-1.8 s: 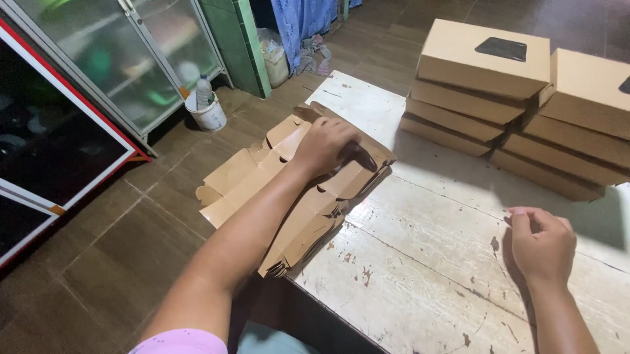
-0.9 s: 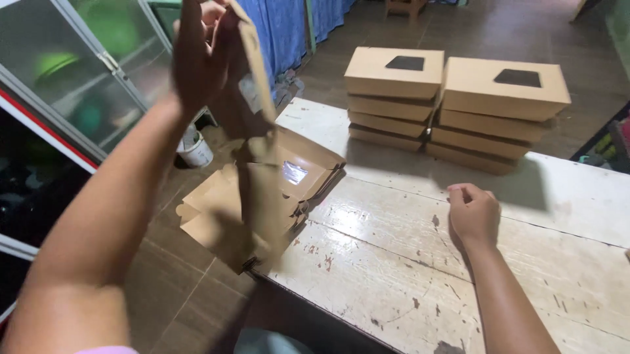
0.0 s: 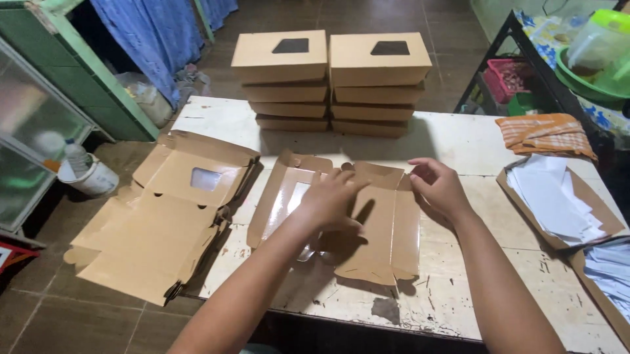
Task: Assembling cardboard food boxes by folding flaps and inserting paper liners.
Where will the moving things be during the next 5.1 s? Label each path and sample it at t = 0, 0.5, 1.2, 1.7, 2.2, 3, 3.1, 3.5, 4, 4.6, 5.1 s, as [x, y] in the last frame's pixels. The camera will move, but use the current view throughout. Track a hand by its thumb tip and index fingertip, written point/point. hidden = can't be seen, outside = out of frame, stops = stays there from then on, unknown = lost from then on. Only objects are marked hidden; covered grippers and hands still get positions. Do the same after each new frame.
unfolded brown cardboard box with window: [340, 216] [351, 210] [351, 213] [355, 214] [361, 215] [360, 214] [360, 215] [368, 220] [376, 220] stops
left hand: [362, 236]/[368, 187] [385, 206]/[379, 181] [379, 194]/[380, 184] [376, 202]/[384, 186] [378, 206]/[395, 161] [381, 197]/[391, 156] [372, 195]/[392, 158] [372, 207]/[402, 169] [384, 205]/[376, 173] [378, 195]/[377, 177] [380, 195]/[376, 177]
right hand: [414, 178]/[409, 163] [416, 182]/[412, 171] [406, 198]/[417, 198] [423, 189]/[422, 180] [434, 190]/[423, 175] [396, 206]/[413, 206] [395, 209]/[407, 199] [419, 189]/[424, 191] [431, 190]/[420, 172] [416, 187]/[416, 174] [397, 204]/[399, 198]

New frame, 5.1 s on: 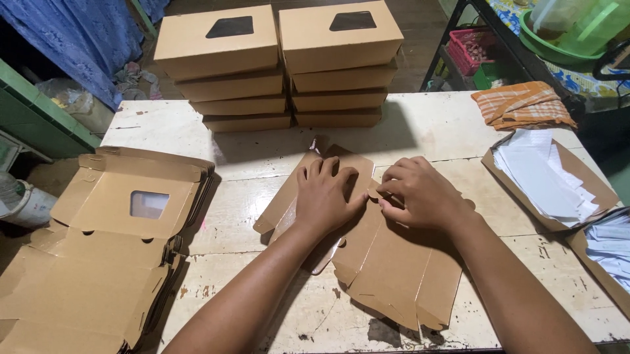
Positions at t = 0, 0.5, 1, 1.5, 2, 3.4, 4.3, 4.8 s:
unfolded brown cardboard box with window: [360, 230] [360, 230] [360, 234] [367, 247] [365, 248] [367, 255] [376, 260] [375, 261]
left hand: [361, 195]/[354, 174] [358, 199]/[354, 174] [364, 202]/[351, 178] [362, 208]/[357, 174] [357, 202]/[357, 171] [361, 209]/[370, 179] [371, 217]/[377, 200] [369, 210]/[375, 199]
right hand: [381, 203]/[382, 195] [379, 206]/[379, 193] [397, 187]/[391, 176] [410, 191]/[400, 184] [384, 197]/[379, 188] [390, 187]/[385, 163] [390, 178]/[384, 153] [386, 188]/[378, 173]

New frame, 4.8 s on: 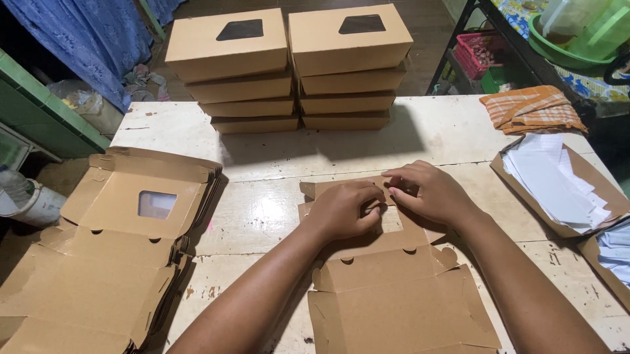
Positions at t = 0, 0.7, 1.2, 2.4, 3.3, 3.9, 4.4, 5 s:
unfolded brown cardboard box with window: [382, 265] [378, 273] [385, 270] [390, 268] [399, 262] [398, 262] [403, 265] [405, 253]
left hand: [377, 213]/[382, 203] [377, 218]/[387, 202] [345, 185]/[338, 137] [354, 192]/[371, 156] [352, 188]/[360, 187] [357, 191]/[361, 194] [357, 189]/[365, 177] [353, 187]/[363, 158]
right hand: [394, 192]/[385, 176] [404, 189]/[389, 174] [424, 184]/[427, 174] [382, 215]/[382, 178] [394, 206]/[396, 188] [391, 207]/[396, 199] [405, 189]/[395, 174] [421, 177]/[411, 165]

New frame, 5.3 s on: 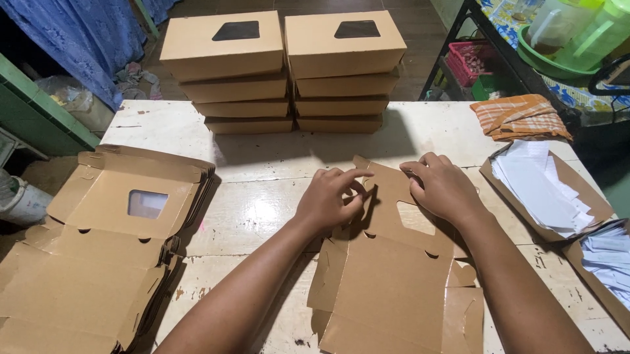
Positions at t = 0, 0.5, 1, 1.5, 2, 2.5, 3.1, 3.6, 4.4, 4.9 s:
unfolded brown cardboard box with window: [398, 257] [400, 258] [400, 260] [389, 269] [381, 265] [389, 255] [388, 247] [390, 247] [412, 232] [414, 233]
left hand: [359, 199]/[373, 175] [362, 206]/[372, 194] [366, 204]/[372, 194] [351, 214]/[371, 178] [355, 207]/[368, 182] [364, 228]/[379, 209] [374, 215]/[386, 198] [348, 193]/[361, 164] [365, 215]/[381, 179] [359, 217]/[377, 190]
right hand: [413, 181]/[404, 168] [414, 184]/[406, 170] [387, 219]/[401, 209] [383, 255]/[380, 217] [373, 273]/[375, 204] [375, 251]/[389, 191] [370, 245]/[392, 196] [363, 253]/[365, 204] [387, 217]/[393, 184] [382, 211]/[396, 203]

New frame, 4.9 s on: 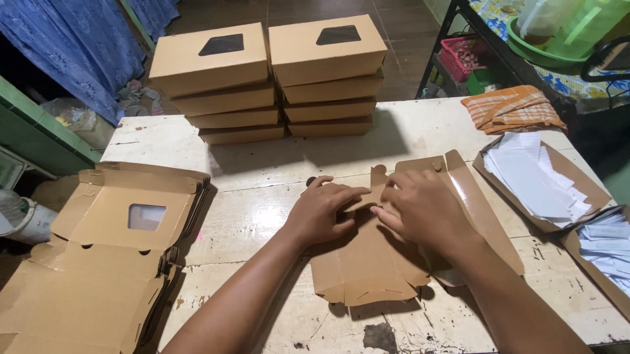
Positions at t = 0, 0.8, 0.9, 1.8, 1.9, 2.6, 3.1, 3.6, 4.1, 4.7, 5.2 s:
unfolded brown cardboard box with window: [406, 231] [412, 223] [413, 222] [406, 226] [405, 225] [418, 223] [419, 224] [419, 223] [407, 213] [394, 204] [393, 203]
left hand: [351, 219]/[367, 191] [330, 189]/[329, 146] [335, 193]/[332, 146] [314, 183]/[317, 150] [315, 184]/[317, 144] [333, 210]/[356, 183] [343, 216]/[350, 189] [338, 225]/[361, 191] [321, 188]/[331, 183] [357, 198]/[334, 168] [351, 195]/[339, 215]
right hand: [373, 211]/[387, 202] [359, 282]/[350, 196] [361, 281]/[353, 195] [359, 298]/[343, 211] [358, 299]/[343, 211] [367, 284]/[347, 213] [373, 265]/[352, 219] [366, 259]/[361, 209] [375, 232]/[387, 197] [405, 193]/[392, 199] [391, 195]/[383, 199]

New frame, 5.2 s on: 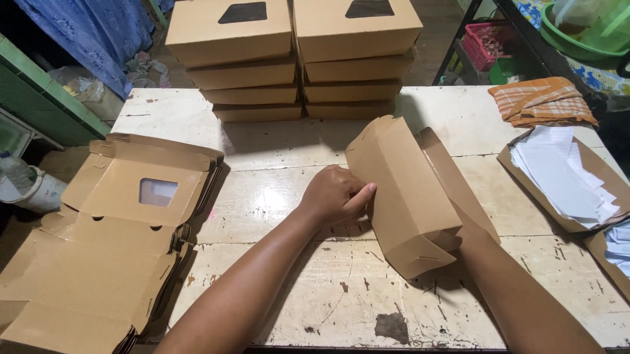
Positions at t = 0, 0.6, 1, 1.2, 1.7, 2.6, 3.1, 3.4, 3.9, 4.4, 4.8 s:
unfolded brown cardboard box with window: [413, 197] [447, 182] [422, 194] [401, 235] [386, 257] [371, 221] [362, 209] [338, 212] [324, 222] [332, 218] [327, 218]
left hand: [373, 187]/[358, 206] [380, 214]/[398, 191] [338, 161]/[348, 141] [298, 149]/[315, 126] [334, 178]/[347, 164] [380, 267]/[382, 190] [386, 252]/[374, 181] [385, 220]/[393, 156] [375, 188]/[380, 176] [374, 178]/[380, 166] [385, 186]/[390, 175]
right hand: [411, 188]/[400, 191] [388, 194]/[384, 190] [379, 213]/[379, 198] [378, 233]/[378, 210] [382, 249]/[387, 230] [403, 204]/[400, 176] [440, 188]/[431, 180] [410, 185]/[402, 172] [398, 191]/[393, 181] [437, 165]/[405, 174] [418, 172]/[405, 185]

